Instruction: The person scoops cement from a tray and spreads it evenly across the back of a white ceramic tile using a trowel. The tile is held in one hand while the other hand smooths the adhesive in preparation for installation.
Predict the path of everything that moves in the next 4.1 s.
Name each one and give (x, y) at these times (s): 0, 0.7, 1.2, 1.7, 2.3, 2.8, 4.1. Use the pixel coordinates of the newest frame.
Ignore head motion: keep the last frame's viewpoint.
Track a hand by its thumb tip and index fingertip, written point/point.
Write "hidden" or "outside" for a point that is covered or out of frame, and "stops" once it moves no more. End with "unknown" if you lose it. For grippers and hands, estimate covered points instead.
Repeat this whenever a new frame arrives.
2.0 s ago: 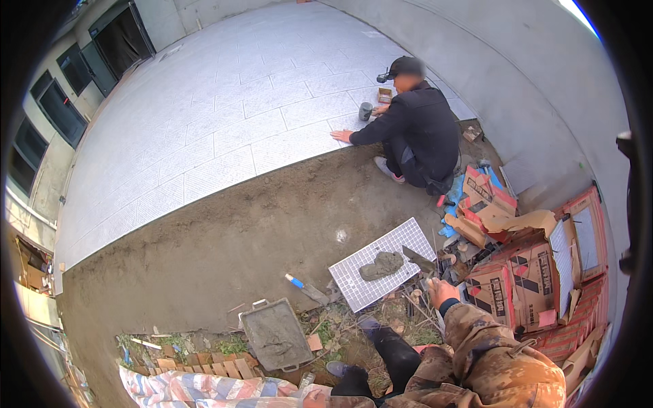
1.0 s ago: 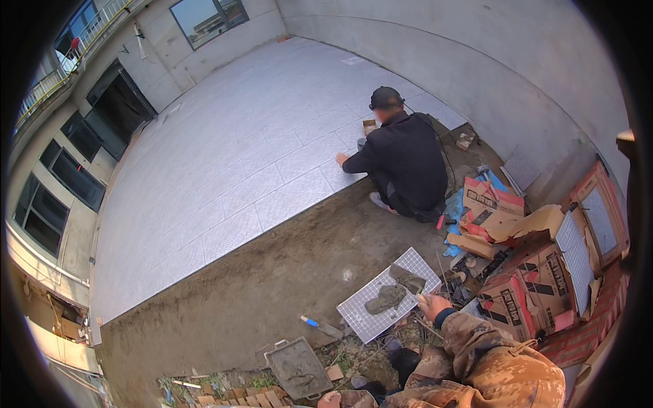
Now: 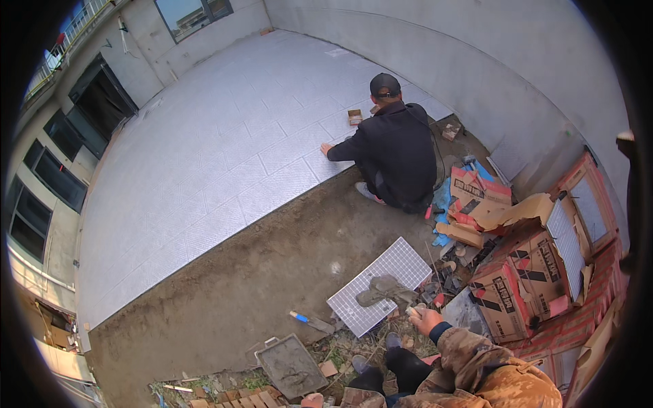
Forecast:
wooden-handled metal trowel: (404, 298) (405, 295) (389, 293) (378, 285) (399, 270) (396, 295) (382, 296)
left hand: (326, 395)/(325, 395) (366, 364)/(362, 363) (357, 344)/(353, 346) (349, 319)/(335, 323) (344, 311)/(331, 322) (343, 310)/(332, 322) (337, 311)/(333, 320)
right hand: (410, 318)/(413, 308) (416, 317)/(420, 308) (398, 313)/(401, 306) (387, 303)/(390, 298) (407, 287)/(408, 282) (408, 302)/(407, 308) (396, 307)/(396, 297)

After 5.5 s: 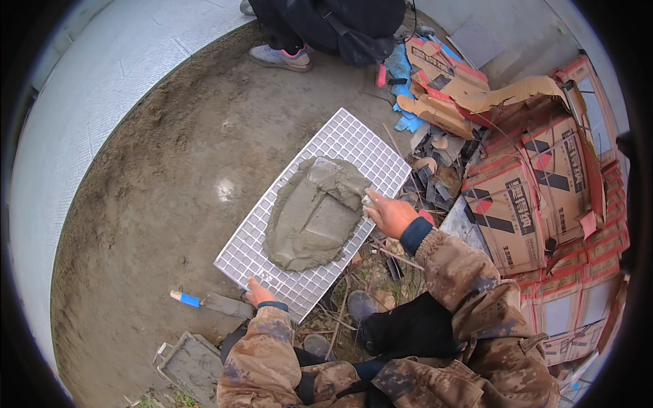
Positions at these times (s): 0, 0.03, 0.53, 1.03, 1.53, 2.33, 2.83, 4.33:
wooden-handled metal trowel: (345, 185) (349, 181) (313, 252) (323, 269) (323, 212) (306, 229) (367, 191) (294, 260)
left hand: (248, 276)/(250, 289) (247, 277)/(250, 289) (247, 275)/(248, 289) (247, 276)/(250, 287) (246, 276)/(251, 284) (246, 278)/(255, 280) (246, 278)/(254, 281) (247, 280)/(256, 272)
right hand: (371, 211)/(372, 194) (373, 210)/(375, 195) (346, 262)/(341, 245) (354, 276)/(347, 269) (349, 238)/(344, 216) (340, 248)/(334, 225) (385, 212)/(387, 198) (323, 279)/(317, 263)

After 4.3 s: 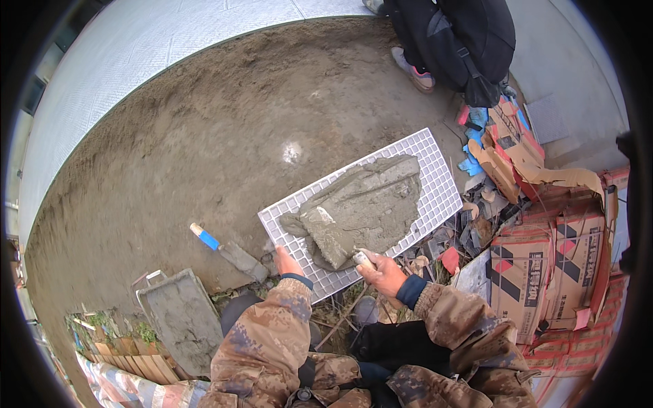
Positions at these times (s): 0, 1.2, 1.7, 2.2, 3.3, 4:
wooden-handled metal trowel: (338, 242) (363, 246) (394, 258) (413, 241) (420, 180) (414, 190)
right hand: (358, 270)/(356, 253) (387, 278)/(386, 256) (410, 287)/(412, 264) (426, 274)/(430, 249) (422, 203)/(429, 186) (424, 214)/(427, 196)

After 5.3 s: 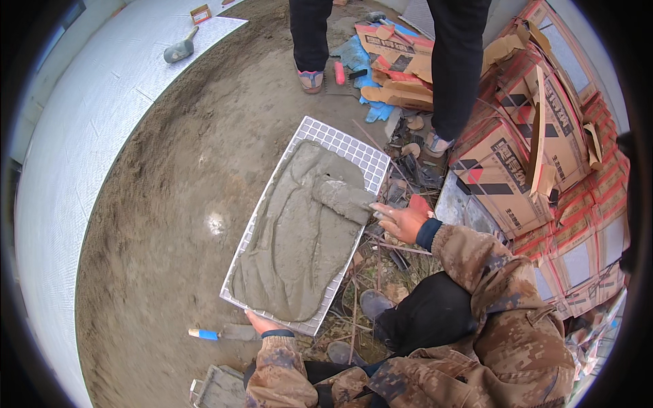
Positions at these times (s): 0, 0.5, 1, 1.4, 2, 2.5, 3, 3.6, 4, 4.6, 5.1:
wooden-handled metal trowel: (353, 204) (337, 149) (342, 155) (362, 176) (359, 175) (359, 174) (376, 175) (382, 158) (358, 142) (343, 155) (380, 193)
right hand: (381, 224)/(371, 203) (355, 174)/(350, 154) (364, 175)/(361, 157) (384, 194)/(382, 176) (383, 197)/(381, 181) (383, 198)/(380, 180) (394, 198)/(392, 178) (401, 181)/(401, 165) (370, 145)/(370, 131) (369, 171)/(364, 155) (406, 208)/(400, 190)

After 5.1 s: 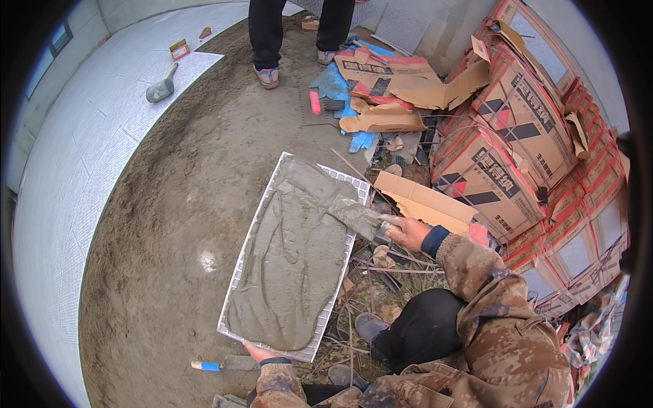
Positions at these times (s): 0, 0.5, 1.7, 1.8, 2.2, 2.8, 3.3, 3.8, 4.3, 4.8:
wooden-handled metal trowel: (362, 220) (351, 230) (359, 262) (359, 252) (314, 229) (307, 174) (329, 171) (340, 153) (296, 143) (290, 153)
right hand: (390, 233)/(382, 215) (383, 243)/(375, 227) (393, 271)/(380, 256) (393, 264)/(380, 247) (349, 243)/(331, 225) (326, 186)/(326, 174) (342, 181)/(345, 174) (358, 165)/(365, 162) (317, 149)/(317, 148) (305, 158)/(311, 153)

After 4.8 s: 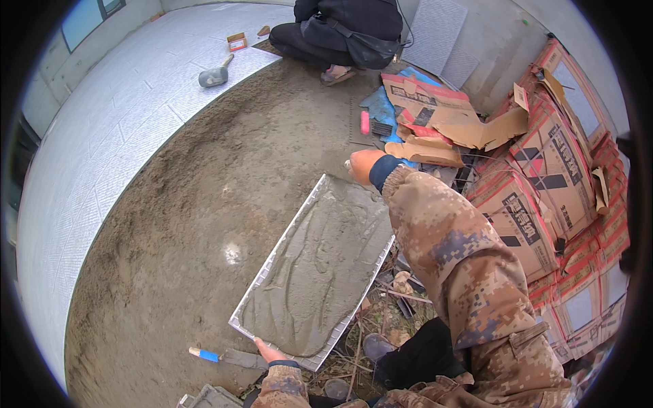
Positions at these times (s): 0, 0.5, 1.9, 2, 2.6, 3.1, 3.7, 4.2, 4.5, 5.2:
wooden-handled metal trowel: (339, 166) (357, 187) (379, 152) (382, 154) (335, 156) (380, 164) (321, 265) (306, 281) (300, 302) (278, 324)
right hand: (352, 174)/(358, 170) (377, 200)/(381, 204) (400, 169)/(397, 166) (404, 172)/(400, 168) (357, 160)/(358, 161) (399, 182)/(402, 183) (352, 275)/(352, 272) (340, 295)/(338, 282) (332, 314)/(332, 305) (310, 331)/(306, 316)

